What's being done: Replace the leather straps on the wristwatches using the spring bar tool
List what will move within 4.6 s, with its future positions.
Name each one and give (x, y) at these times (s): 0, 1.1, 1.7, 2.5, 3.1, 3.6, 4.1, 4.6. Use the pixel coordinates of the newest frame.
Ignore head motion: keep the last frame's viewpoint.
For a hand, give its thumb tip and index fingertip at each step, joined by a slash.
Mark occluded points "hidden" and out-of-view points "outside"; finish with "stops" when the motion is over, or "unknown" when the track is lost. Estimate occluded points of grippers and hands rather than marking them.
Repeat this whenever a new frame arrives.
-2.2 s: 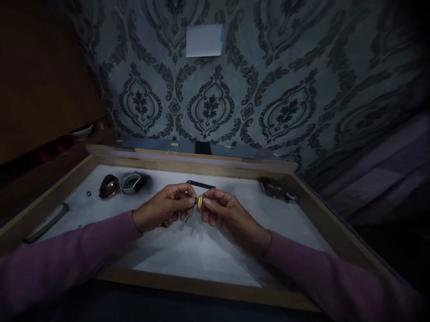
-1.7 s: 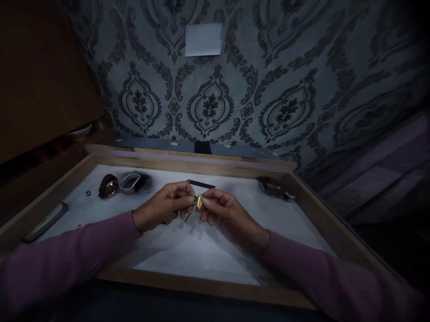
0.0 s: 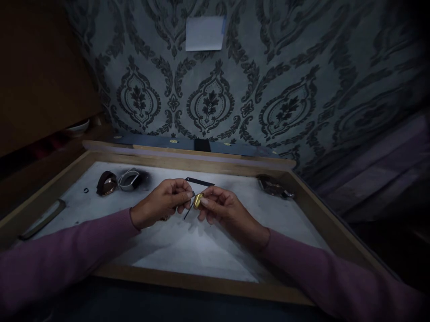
gold watch case: (198, 200) (198, 200) (198, 200) (197, 201) (198, 202) (196, 206) stops
left hand: (198, 194)/(190, 197) (198, 196)/(191, 199) (198, 196)/(191, 200) (198, 199)/(190, 203) (198, 199)/(190, 202) (197, 202)/(192, 203) stops

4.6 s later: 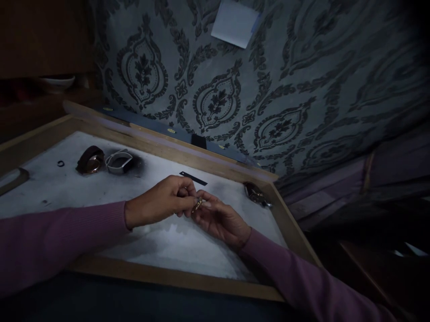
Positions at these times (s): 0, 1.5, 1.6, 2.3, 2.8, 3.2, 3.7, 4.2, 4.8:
gold watch case: (198, 205) (196, 202) (196, 202) (201, 201) (204, 203) (211, 196) (201, 204) (204, 208) (210, 200)
thin metal spring bar tool: hidden hidden hidden (191, 201) (182, 207) (186, 208) hidden hidden hidden
left hand: (199, 203)/(196, 203) (193, 204)/(192, 205) (193, 203)/(192, 205) (195, 203)/(193, 204) (197, 193)/(193, 206) (200, 177)/(188, 204) (211, 195)/(206, 202) (204, 209)/(192, 212) (203, 202)/(192, 209)
right hand: (202, 205)/(195, 198) (201, 203)/(197, 198) (200, 203)/(198, 198) (206, 203)/(201, 196) (206, 194)/(197, 192) (213, 192)/(208, 186) (201, 203)/(196, 216) (200, 206)/(201, 215) (209, 198)/(206, 188)

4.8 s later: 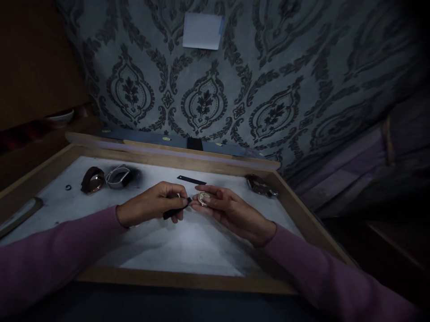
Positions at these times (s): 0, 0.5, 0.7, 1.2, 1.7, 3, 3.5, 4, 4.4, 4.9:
gold watch case: (203, 199) (200, 204) (198, 202) (195, 205) (198, 198) (195, 201) (193, 202) (193, 204) stops
black leather strap with buckle: (175, 210) (184, 206) (184, 206) (183, 209) (179, 207) (177, 202) (177, 203) (178, 205) (179, 208) (179, 209)
left hand: (194, 202)/(185, 210) (194, 204)/(186, 211) (195, 206)/(186, 212) (197, 208)/(191, 214) (192, 202)/(188, 208) (187, 203)/(177, 212) (185, 204)/(174, 211) (184, 206)/(177, 214) stops
right hand: (201, 197)/(199, 188) (200, 199)/(197, 198) (197, 198)/(194, 196) (195, 195)/(193, 198) (197, 196)/(200, 198) (192, 202)/(197, 199) (190, 205)/(197, 203) (189, 208)/(196, 207) (190, 210)/(194, 208) (190, 209)/(193, 210)

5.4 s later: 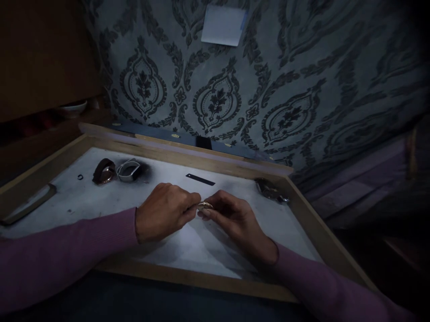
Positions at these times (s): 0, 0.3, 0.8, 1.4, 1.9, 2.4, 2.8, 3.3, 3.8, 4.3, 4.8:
black leather strap with buckle: (190, 207) (194, 206) (195, 204) (189, 192) (187, 197) (190, 199) (191, 200) (190, 202) (191, 203) stops
left hand: (192, 205)/(189, 213) (195, 206)/(192, 212) (198, 205)/(199, 208) (199, 202)/(198, 210) (196, 198)/(196, 203) (197, 199)/(196, 205) (198, 199)/(196, 204) (199, 201)/(196, 206) (196, 204)/(196, 208) stops
right hand: (202, 210)/(203, 211) (203, 209)/(205, 210) (211, 208)/(207, 208) (211, 210)/(206, 212) (207, 211)/(205, 211) (209, 204)/(207, 197) (206, 207)/(207, 201) (207, 207)/(206, 200) (206, 210)/(205, 204) (206, 210)/(202, 206) (207, 211)/(201, 209)

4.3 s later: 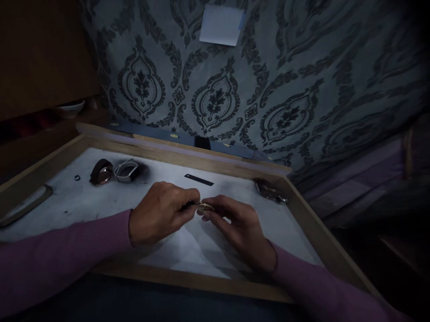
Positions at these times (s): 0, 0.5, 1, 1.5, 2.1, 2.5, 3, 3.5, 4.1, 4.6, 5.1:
gold watch case: (206, 207) (205, 209) (211, 208) (213, 209) (212, 214) (211, 217) (208, 220) (208, 221) (211, 220) (217, 213) (213, 215)
black leather strap with buckle: (189, 206) (190, 206) (194, 206) (197, 204) (194, 219) (193, 221) (196, 224) (189, 244) (185, 234) (200, 218) (193, 215)
left hand: (195, 205)/(196, 212) (195, 205)/(194, 212) (201, 209)/(202, 203) (204, 209)/(209, 210) (200, 209)/(207, 216) (199, 212)/(202, 221) (196, 220)/(195, 225) (198, 223)/(195, 226) (198, 217)/(196, 220) (206, 227)/(195, 223) (199, 221)/(197, 223)
right hand: (204, 211)/(200, 207) (205, 212)/(199, 210) (216, 212)/(205, 210) (218, 212)/(207, 211) (213, 216)/(204, 212) (211, 219)/(203, 215) (207, 222)/(202, 221) (208, 227)/(203, 224) (205, 229)/(204, 220) (206, 220)/(209, 217) (202, 225)/(205, 218)

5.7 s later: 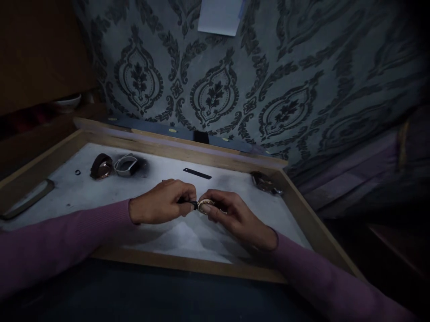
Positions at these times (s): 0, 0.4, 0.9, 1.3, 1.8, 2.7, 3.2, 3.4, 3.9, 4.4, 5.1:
gold watch case: (206, 206) (205, 210) (209, 203) (207, 205) (209, 208) (211, 205) (208, 202) (207, 201) (212, 200) (241, 211) (260, 203)
black leather strap with buckle: (189, 204) (188, 205) (187, 217) (185, 218) (184, 220) (194, 204) (193, 199) (193, 197) (196, 197) (238, 205) (261, 196)
left hand: (193, 208)/(191, 212) (190, 209)/(190, 211) (198, 200)/(196, 204) (192, 203)/(190, 210) (192, 206)/(191, 210) (201, 212)/(198, 212) (202, 207)/(196, 208) (205, 206)/(197, 206) (209, 207)/(199, 206) (251, 221)/(245, 222) (276, 212)/(265, 209)
right hand: (200, 206)/(200, 213) (195, 211)/(201, 213) (204, 205)/(202, 207) (202, 207)/(200, 210) (201, 210)/(202, 214) (202, 203)/(205, 206) (200, 200)/(203, 204) (204, 195)/(204, 202) (215, 196)/(209, 194) (244, 208)/(235, 200) (263, 210)/(250, 204)

